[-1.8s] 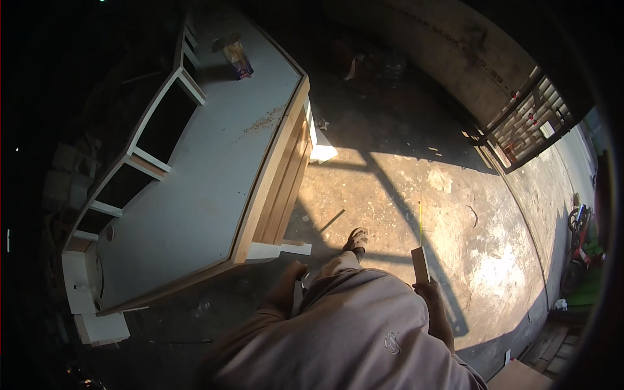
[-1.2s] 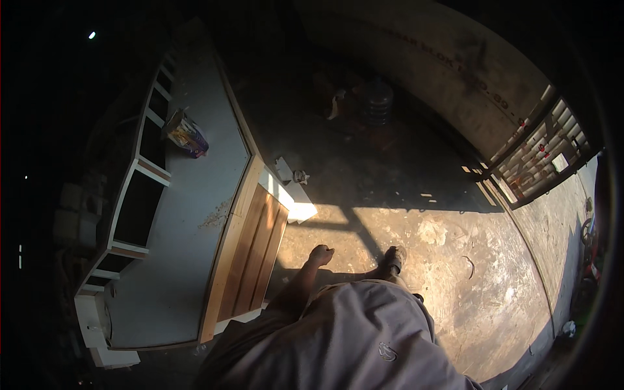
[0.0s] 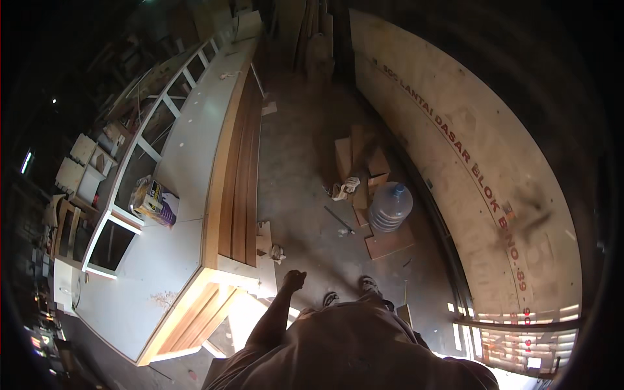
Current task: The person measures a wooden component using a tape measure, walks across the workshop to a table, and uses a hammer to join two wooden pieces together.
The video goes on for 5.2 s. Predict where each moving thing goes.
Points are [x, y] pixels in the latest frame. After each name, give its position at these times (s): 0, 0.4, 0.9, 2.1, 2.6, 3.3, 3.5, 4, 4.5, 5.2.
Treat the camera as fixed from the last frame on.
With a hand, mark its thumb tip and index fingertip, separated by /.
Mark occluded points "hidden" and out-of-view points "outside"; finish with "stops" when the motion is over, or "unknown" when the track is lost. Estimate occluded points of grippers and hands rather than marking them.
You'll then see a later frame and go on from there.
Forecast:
pale wooden strip stack: [405, 318] [411, 263] [402, 257] [317, 331] [225, 373] [203, 378] [196, 386] [155, 384] [128, 376] [120, 371]
blue tape measure with yellow blade: [409, 319] [416, 272] [401, 264] hidden hidden hidden hidden [161, 387] [131, 379] [111, 365]
left hand: [302, 273]/[301, 284] [299, 335]/[295, 345] [323, 345]/[327, 349] outside outside outside outside outside outside outside
right hand: [399, 335]/[404, 330] [411, 273]/[410, 267] [398, 267]/[396, 262] [332, 337]/[327, 329] [238, 375]/[239, 371] [210, 384]/[211, 381] outside/[204, 387] outside/[161, 385] [130, 383]/[132, 378] [121, 376]/[124, 373]

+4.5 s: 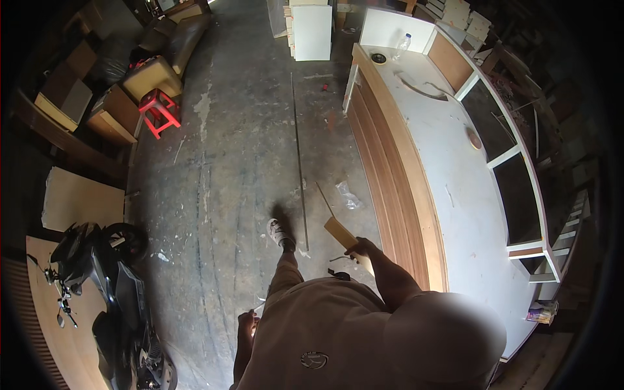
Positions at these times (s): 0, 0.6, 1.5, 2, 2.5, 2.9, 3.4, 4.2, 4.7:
pale wooden strip stack: [352, 244] [336, 204] [312, 87] [323, 77] [344, 64] [356, 56] [373, 56] [413, 62] [436, 63]
blue tape measure with yellow blade: [355, 257] [336, 176] [312, 91] [319, 81] [339, 66] hidden hidden hidden hidden
left hand: [252, 309]/[256, 313] [222, 171]/[221, 178] [231, 114]/[229, 120] [249, 59]/[247, 61] [286, 49]/[283, 50] [301, 43]/[298, 43] [350, 29]/[348, 30] [379, 35]/[375, 36] [404, 42]/[401, 41]
right hand: [344, 254]/[347, 248] [334, 215]/[337, 214] [306, 88]/[315, 90] [315, 76]/[323, 82] [338, 62]/[348, 68] [350, 52]/[353, 57] [365, 52]/[366, 57] [407, 58]/[407, 62] [432, 59]/[434, 66]

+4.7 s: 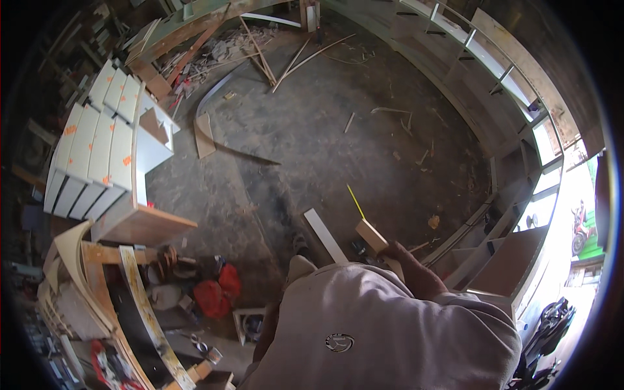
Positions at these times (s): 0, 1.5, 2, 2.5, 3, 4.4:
pale wooden strip stack: [381, 247] [384, 102] [385, 104] [386, 83] [400, 47] [406, 38]
blue tape measure with yellow blade: hidden [381, 107] [389, 81] [395, 62] [399, 49] hidden
left hand: [281, 298]/[281, 304] [293, 128]/[291, 132] [296, 78]/[292, 80] [319, 51]/[318, 54] [339, 45]/[336, 46] [349, 21]/[348, 23]
right hand: [380, 258]/[384, 250] [376, 103]/[380, 104] [377, 107]/[380, 111] [380, 84]/[382, 89] [396, 45]/[402, 50] [404, 37]/[407, 41]

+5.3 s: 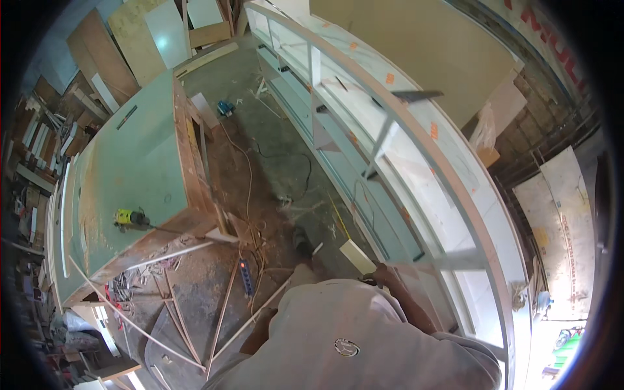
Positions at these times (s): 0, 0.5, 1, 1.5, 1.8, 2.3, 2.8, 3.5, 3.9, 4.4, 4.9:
pale wooden strip stack: [364, 263] [316, 158] [276, 89] [239, 56] [229, 46] [211, 34] [208, 25] [196, 31] [171, 39] [143, 56] [119, 76]
blue tape measure with yellow blade: [371, 279] [313, 166] [275, 95] [232, 60] [225, 56] [194, 56] [162, 96] [157, 86] stops
left hand: [277, 306]/[277, 310] [241, 179]/[241, 187] [240, 107]/[244, 115] [222, 58]/[226, 63] [219, 50]/[224, 52] [185, 60]/[192, 58] [156, 108]/[158, 109] [147, 93]/[150, 94] [139, 79]/[137, 83] [171, 92]/[173, 93] [146, 97]/[150, 97]
right hand: [364, 282]/[373, 268] [308, 166]/[315, 153] [270, 94]/[274, 91] [237, 59]/[234, 59] [226, 49]/[226, 51] [208, 36]/[209, 38] [203, 26]/[205, 28] [192, 33]/[194, 33] [167, 40]/[170, 41] [139, 56]/[141, 58] [116, 74]/[116, 77]

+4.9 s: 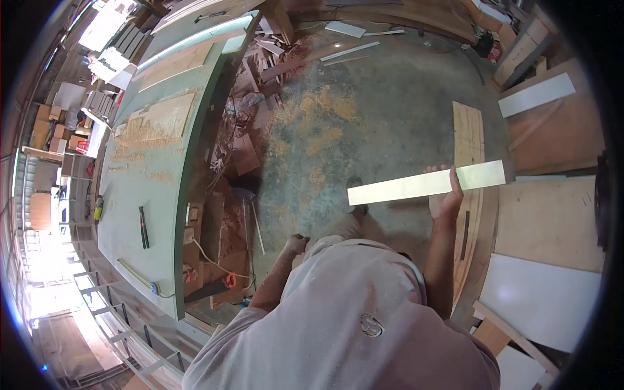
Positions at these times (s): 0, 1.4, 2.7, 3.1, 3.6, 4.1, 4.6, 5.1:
pale wooden strip stack: [429, 183] outside [197, 37] [195, 39] [195, 39] [184, 38] [194, 38] [210, 26]
brown woodgrain panel: hidden outside [233, 7] [227, 7] [232, 6] [248, 5] [291, 8] [372, 12]
left hand: [308, 236]/[305, 243] [321, 27]/[301, 26] [208, 71]/[207, 78] [208, 71]/[206, 81] [212, 72]/[205, 83] [208, 71]/[199, 83] [205, 68]/[202, 78] [208, 51]/[205, 62]
right hand: [455, 169]/[444, 167] outside/[306, 3] [256, 3]/[259, 6] outside outside outside outside outside

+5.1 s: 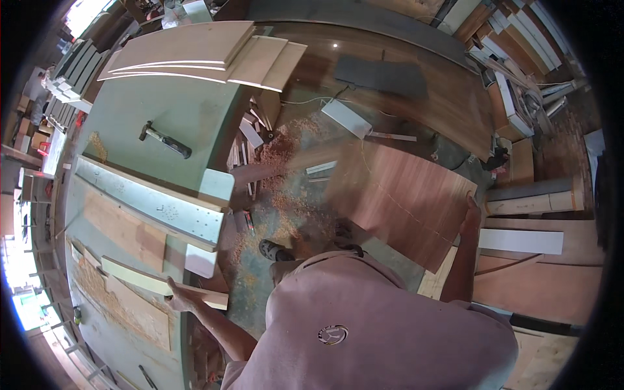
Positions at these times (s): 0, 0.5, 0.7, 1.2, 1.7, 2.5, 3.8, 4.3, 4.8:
pale wooden strip stack: [164, 287] [216, 306] [218, 310] [237, 312] [212, 316] [157, 285] [155, 293] [155, 293] hidden
brown woodgrain panel: [402, 202] [423, 203] [420, 169] [440, 91] [407, 95] [407, 95] hidden hidden hidden
long yellow-edged wooden guide with crosspiece: [144, 202] [144, 202] [144, 202] [144, 202] [144, 202] [144, 202] [121, 212] [123, 217] [105, 246]
left hand: [168, 279]/[168, 286] [220, 295]/[220, 308] [221, 298]/[221, 310] [238, 301]/[241, 312] [217, 306]/[215, 315] [162, 285]/[151, 296] [217, 233]/[198, 249] [206, 245]/[198, 253] [168, 296]/[166, 303]
right hand: [471, 194]/[463, 192] [438, 172]/[437, 171] [456, 143]/[455, 142] [459, 152]/[456, 151] [340, 211]/[339, 214] [275, 196]/[279, 197] [181, 244]/[175, 232] [177, 168]/[180, 161] [169, 147]/[169, 137]

